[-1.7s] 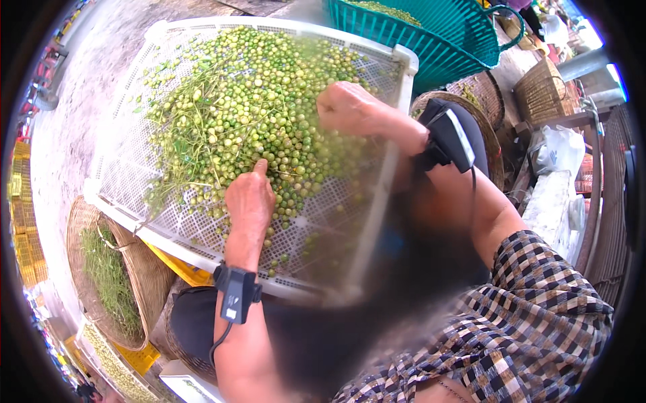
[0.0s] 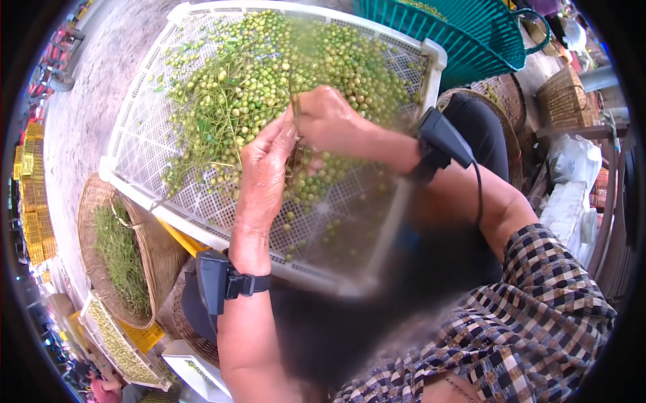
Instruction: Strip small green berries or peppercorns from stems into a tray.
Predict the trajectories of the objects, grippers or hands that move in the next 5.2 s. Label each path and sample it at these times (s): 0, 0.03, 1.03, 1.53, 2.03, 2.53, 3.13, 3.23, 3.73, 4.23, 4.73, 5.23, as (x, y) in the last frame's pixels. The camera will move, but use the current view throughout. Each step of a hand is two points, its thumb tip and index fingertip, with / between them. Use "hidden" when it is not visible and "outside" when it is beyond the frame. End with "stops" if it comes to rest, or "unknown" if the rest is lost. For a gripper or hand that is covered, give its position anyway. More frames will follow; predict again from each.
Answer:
bunch of thin green stems: (294, 106) (295, 104) (301, 111) (304, 109) (309, 98) (306, 101) (303, 104) (292, 116) (303, 103) (337, 69) (330, 67) (321, 65)
left hand: (290, 124)/(301, 117) (294, 124)/(307, 120) (298, 148)/(305, 158) (285, 158)/(292, 161) (288, 154)/(293, 153) (286, 187)/(290, 188) (236, 131)/(257, 127) (240, 129)/(262, 125) (282, 133)/(292, 138) (268, 133)/(261, 119) (277, 144)/(282, 140) (274, 120)/(280, 108)
right hand: (298, 121)/(297, 128) (296, 121)/(296, 128) (291, 124)/(297, 130) (294, 124)/(307, 127) (297, 112)/(307, 118) (326, 107)/(330, 104) (309, 137)/(320, 132) (296, 149)/(306, 149) (297, 129)/(302, 128) (324, 88)/(330, 97) (315, 123)/(306, 117) (309, 86)/(313, 99)

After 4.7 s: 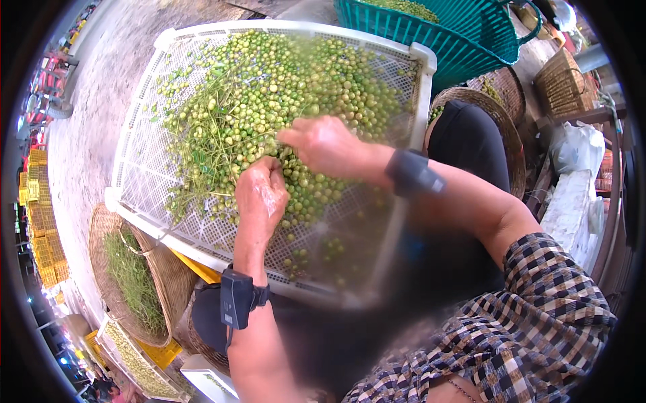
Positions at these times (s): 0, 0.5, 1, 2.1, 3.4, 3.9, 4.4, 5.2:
bunch of thin green stems: (311, 92) (299, 94) (307, 105) (306, 137) hidden (251, 223) hidden hidden
left hand: (269, 171)/(274, 167) (261, 154)/(266, 140) (288, 171)/(296, 180) (288, 176)/(292, 167) (229, 205)/(228, 216) (238, 206)/(247, 208) (99, 283)/(104, 281) (264, 204)/(270, 219)
right hand: (304, 147)/(294, 142) (290, 117)/(296, 128) (292, 120)/(291, 127) (295, 104)/(299, 117) (330, 199)/(332, 192) (258, 231)/(256, 222) (284, 186)/(289, 188) (285, 201)/(292, 202)

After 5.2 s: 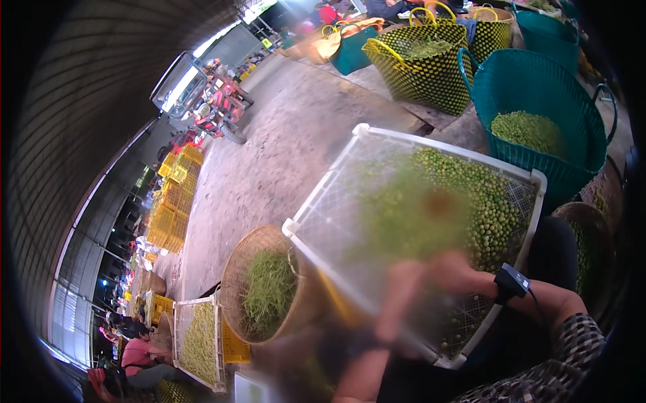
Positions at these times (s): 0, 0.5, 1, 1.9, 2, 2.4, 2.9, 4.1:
forked woody berry branch: hidden hidden hidden (373, 262) (376, 262) (404, 251) (398, 258) (397, 256)
left hand: (424, 267)/(424, 278) (388, 267)/(389, 272) (386, 268)/(392, 269) (388, 265)/(391, 263) (397, 264)/(401, 262) (418, 255)/(420, 259) (397, 251)/(398, 258) (403, 250)/(406, 257)
right hand: (431, 276)/(435, 278) (430, 278)/(428, 274) (409, 257)/(416, 260) (471, 231)/(477, 231) (469, 229)/(475, 229) (425, 252)/(436, 251) (428, 276)/(438, 272) (439, 255)/(439, 259)

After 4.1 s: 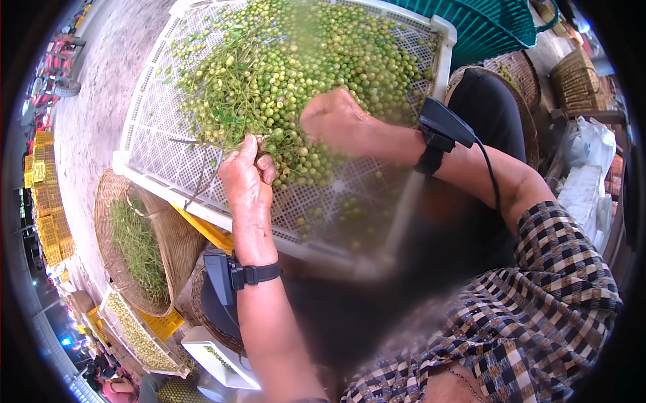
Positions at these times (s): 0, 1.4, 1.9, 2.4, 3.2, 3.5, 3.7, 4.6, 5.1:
forked woody berry branch: (240, 144) (242, 140) (234, 145) (234, 142) (222, 153) (227, 149) (217, 149) hidden hidden
left hand: (247, 133)/(255, 141) (251, 130)/(258, 140) (237, 132)/(245, 141) (237, 131)/(248, 136) (223, 137)/(233, 142) (227, 136)/(237, 140) (218, 136)/(227, 138) (255, 127)/(252, 129) (257, 135)/(251, 123)
right hand: (304, 127)/(306, 131) (288, 156)/(296, 155) (298, 149)/(303, 147) (302, 146)/(299, 148) (297, 127)/(296, 132) (305, 154)/(297, 153) (304, 146)/(297, 138) (315, 156)/(307, 152) (310, 165)/(309, 165)

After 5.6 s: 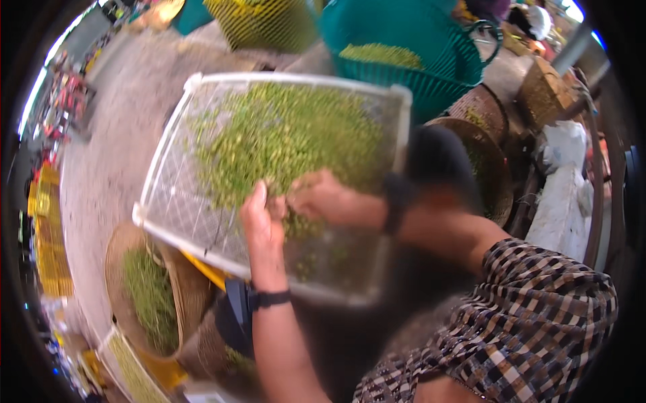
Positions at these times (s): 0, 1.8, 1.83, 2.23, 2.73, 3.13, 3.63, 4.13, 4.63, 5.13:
forked woody berry branch: (252, 201) (228, 235) (228, 231) (215, 225) (239, 222) (224, 231) (224, 238) (228, 239) (216, 239) (221, 242)
left hand: (258, 181)/(266, 180) (240, 219)/(247, 218) (234, 222)/(241, 222) (217, 234)/(215, 229) (259, 219)/(253, 219) (229, 238)/(234, 232) (222, 243)/(231, 249) (227, 245)/(234, 254) (210, 244)/(217, 256) (215, 247)/(224, 260)
right hand: (298, 204)/(302, 207) (274, 247)/(273, 248) (276, 252)/(275, 253) (259, 202)/(253, 200) (286, 179)/(284, 177) (305, 154)/(307, 155) (269, 186)/(261, 183) (309, 172)/(318, 166) (310, 153)/(319, 153) (286, 183)/(269, 157)

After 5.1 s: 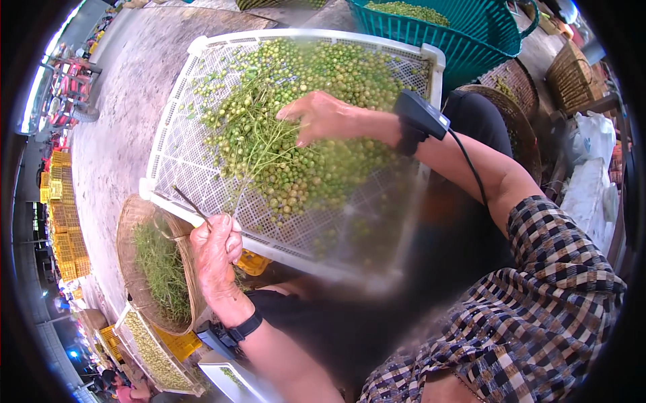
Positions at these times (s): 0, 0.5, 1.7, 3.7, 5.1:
forked woody berry branch: (230, 210) (215, 221) (158, 267) hidden hidden
left hand: (224, 216)/(233, 229) (208, 223)/(219, 236) (159, 269)/(173, 280) (161, 289)/(150, 283) (286, 179)/(290, 179)
right hand: (302, 142)/(284, 114) (304, 126)/(304, 129) (321, 99)/(326, 104) (381, 126)/(377, 134) (307, 141)/(320, 141)

